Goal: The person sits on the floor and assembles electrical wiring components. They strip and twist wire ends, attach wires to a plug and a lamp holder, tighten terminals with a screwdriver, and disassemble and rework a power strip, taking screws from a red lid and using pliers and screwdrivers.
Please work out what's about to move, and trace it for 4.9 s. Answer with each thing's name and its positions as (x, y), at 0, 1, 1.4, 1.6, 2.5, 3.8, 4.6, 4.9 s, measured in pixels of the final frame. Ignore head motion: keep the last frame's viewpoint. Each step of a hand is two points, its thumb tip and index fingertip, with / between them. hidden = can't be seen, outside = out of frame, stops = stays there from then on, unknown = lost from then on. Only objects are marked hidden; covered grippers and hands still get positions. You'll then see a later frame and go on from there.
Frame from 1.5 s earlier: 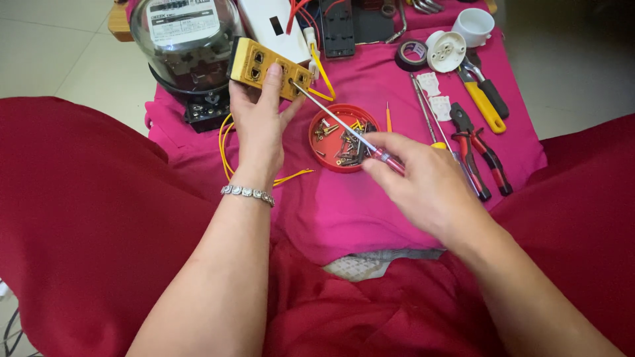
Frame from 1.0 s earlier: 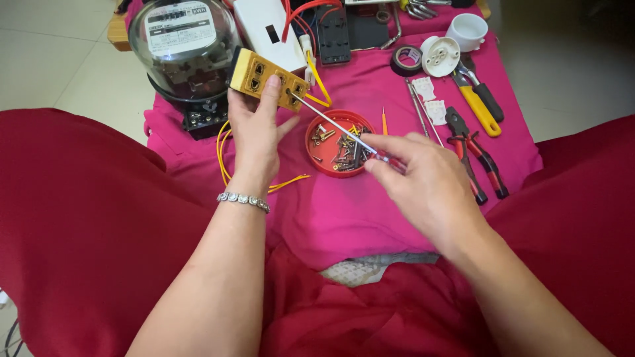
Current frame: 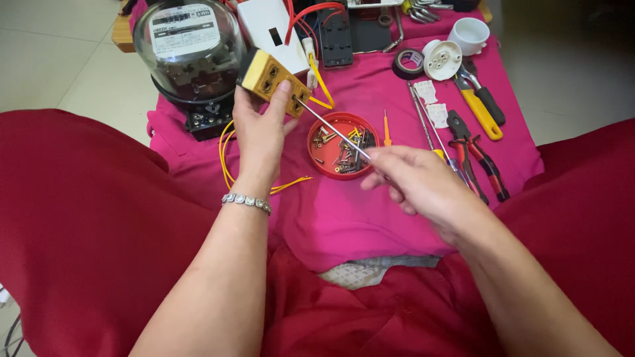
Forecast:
yellow power strip cover: (275, 83) (288, 81) (293, 82) (295, 82) (293, 81) (292, 71) (264, 80) (263, 81)
black power strip base: (245, 67) (262, 63) (268, 62) (270, 62) (261, 63) (271, 63) (277, 81) (279, 88)
long red-handled screwdriver: (365, 156) (369, 163) (369, 160) (367, 158) (380, 156) (367, 129) (354, 143) (355, 131)
left hand: (287, 82)/(257, 71) (299, 89)/(282, 73) (303, 92)/(284, 71) (306, 92)/(285, 68) (297, 78)/(269, 67) (306, 89)/(285, 68) (250, 79)/(254, 74) (256, 83)/(253, 79)
right hand: (375, 155)/(363, 153) (367, 172)/(367, 178) (367, 165)/(366, 169) (372, 158)/(358, 169) (365, 139)/(361, 143) (347, 125)/(345, 132) (339, 148)/(335, 141) (350, 138)/(338, 125)

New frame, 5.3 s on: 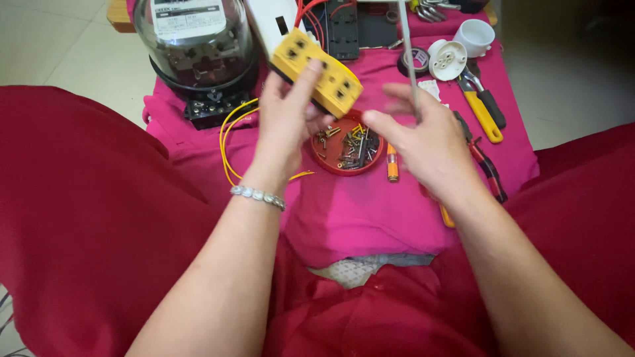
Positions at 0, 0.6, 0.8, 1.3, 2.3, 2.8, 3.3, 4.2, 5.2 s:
yellow power strip cover: (316, 71) (332, 62) (328, 61) (328, 66) (477, 79) (495, 94) (506, 98) stops
black power strip base: (298, 85) (309, 68) (312, 68) (315, 68) (301, 73) (301, 76) (299, 73) (295, 84) (296, 82)
long red-handled screwdriver: (416, 99) (383, 80) (383, 82) (384, 77) (521, 102) (525, 115) (513, 85) (385, 160) (379, 152)
left hand: (313, 66)/(310, 66) (319, 67)/(320, 68) (320, 62)/(315, 61) (321, 62)/(314, 59) (286, 64)/(306, 60) (290, 67)/(303, 62) (306, 76)/(300, 61) (280, 81)/(290, 75) (302, 86)/(299, 73)
right hand: (368, 119)/(391, 89) (334, 104)/(358, 85) (333, 97)/(353, 87) (336, 102)/(353, 88) (479, 102)/(492, 102) (488, 118)/(523, 109) (497, 108)/(510, 84) (396, 180)/(378, 151) (383, 165)/(370, 133)

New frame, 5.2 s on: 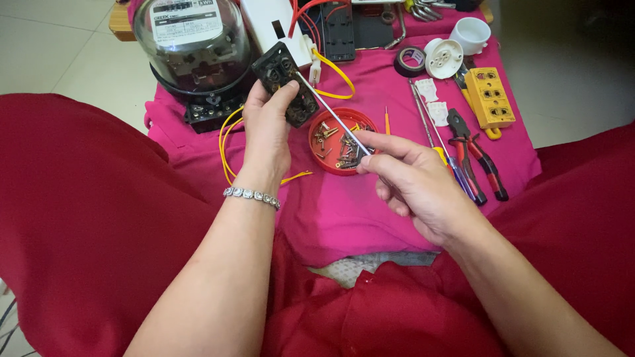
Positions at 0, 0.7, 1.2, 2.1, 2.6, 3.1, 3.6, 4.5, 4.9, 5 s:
black power strip base: (285, 84) (286, 82) (294, 85) (295, 90) (292, 91) (292, 94) (290, 96) (290, 89) (293, 83) (293, 83)
long red-handled screwdriver: (365, 151) (368, 147) (377, 161) (375, 155) (374, 149) (374, 152) (378, 148) (380, 141) (362, 151) (361, 153)
left hand: (291, 88)/(288, 75) (296, 87)/(290, 70) (303, 94)/(303, 76) (305, 92)/(302, 84) (301, 88)/(298, 82) (299, 88)/(299, 86) (299, 91)/(299, 86) (271, 74)/(278, 68) (267, 68)/(269, 64) (268, 68)/(270, 63)
right hand: (369, 163)/(357, 132) (392, 143)/(365, 139) (392, 156)/(361, 140) (389, 158)/(372, 146) (383, 158)/(370, 151) (378, 176)/(373, 151) (377, 173)/(375, 139) (385, 155)/(376, 137) (372, 162)/(360, 140) (370, 163)/(356, 143)

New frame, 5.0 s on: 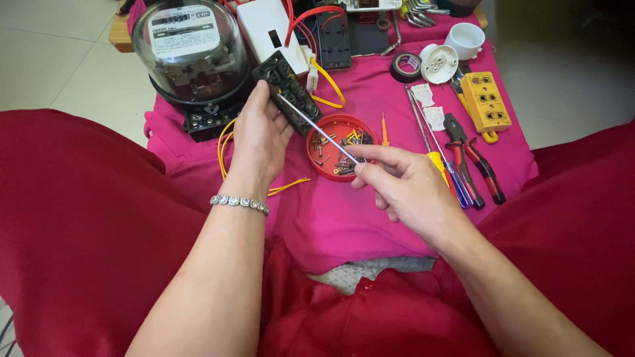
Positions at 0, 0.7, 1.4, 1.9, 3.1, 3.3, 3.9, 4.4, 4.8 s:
black power strip base: (288, 92) (290, 92) (300, 91) (302, 99) (297, 104) (296, 104) (294, 105) stops
long red-handled screwdriver: (355, 161) (357, 159) (369, 161) (365, 168) (370, 162) (371, 158) (374, 156) (373, 151) (372, 146)
left hand: (262, 79)/(265, 74) (271, 82)/(279, 77) (291, 87)/(302, 81) (293, 94)/(302, 87) (291, 94)/(301, 91) (291, 91)/(298, 86) (288, 90)/(294, 86) (282, 88)/(292, 90) (281, 87)/(290, 93)
right hand: (364, 170)/(350, 151) (366, 165)/(352, 146) (390, 160)/(353, 152) (371, 179)/(355, 156) (381, 165)/(365, 167) (376, 184)/(371, 159) (388, 161)/(378, 151) (382, 174)/(375, 151) (381, 173)/(375, 148)

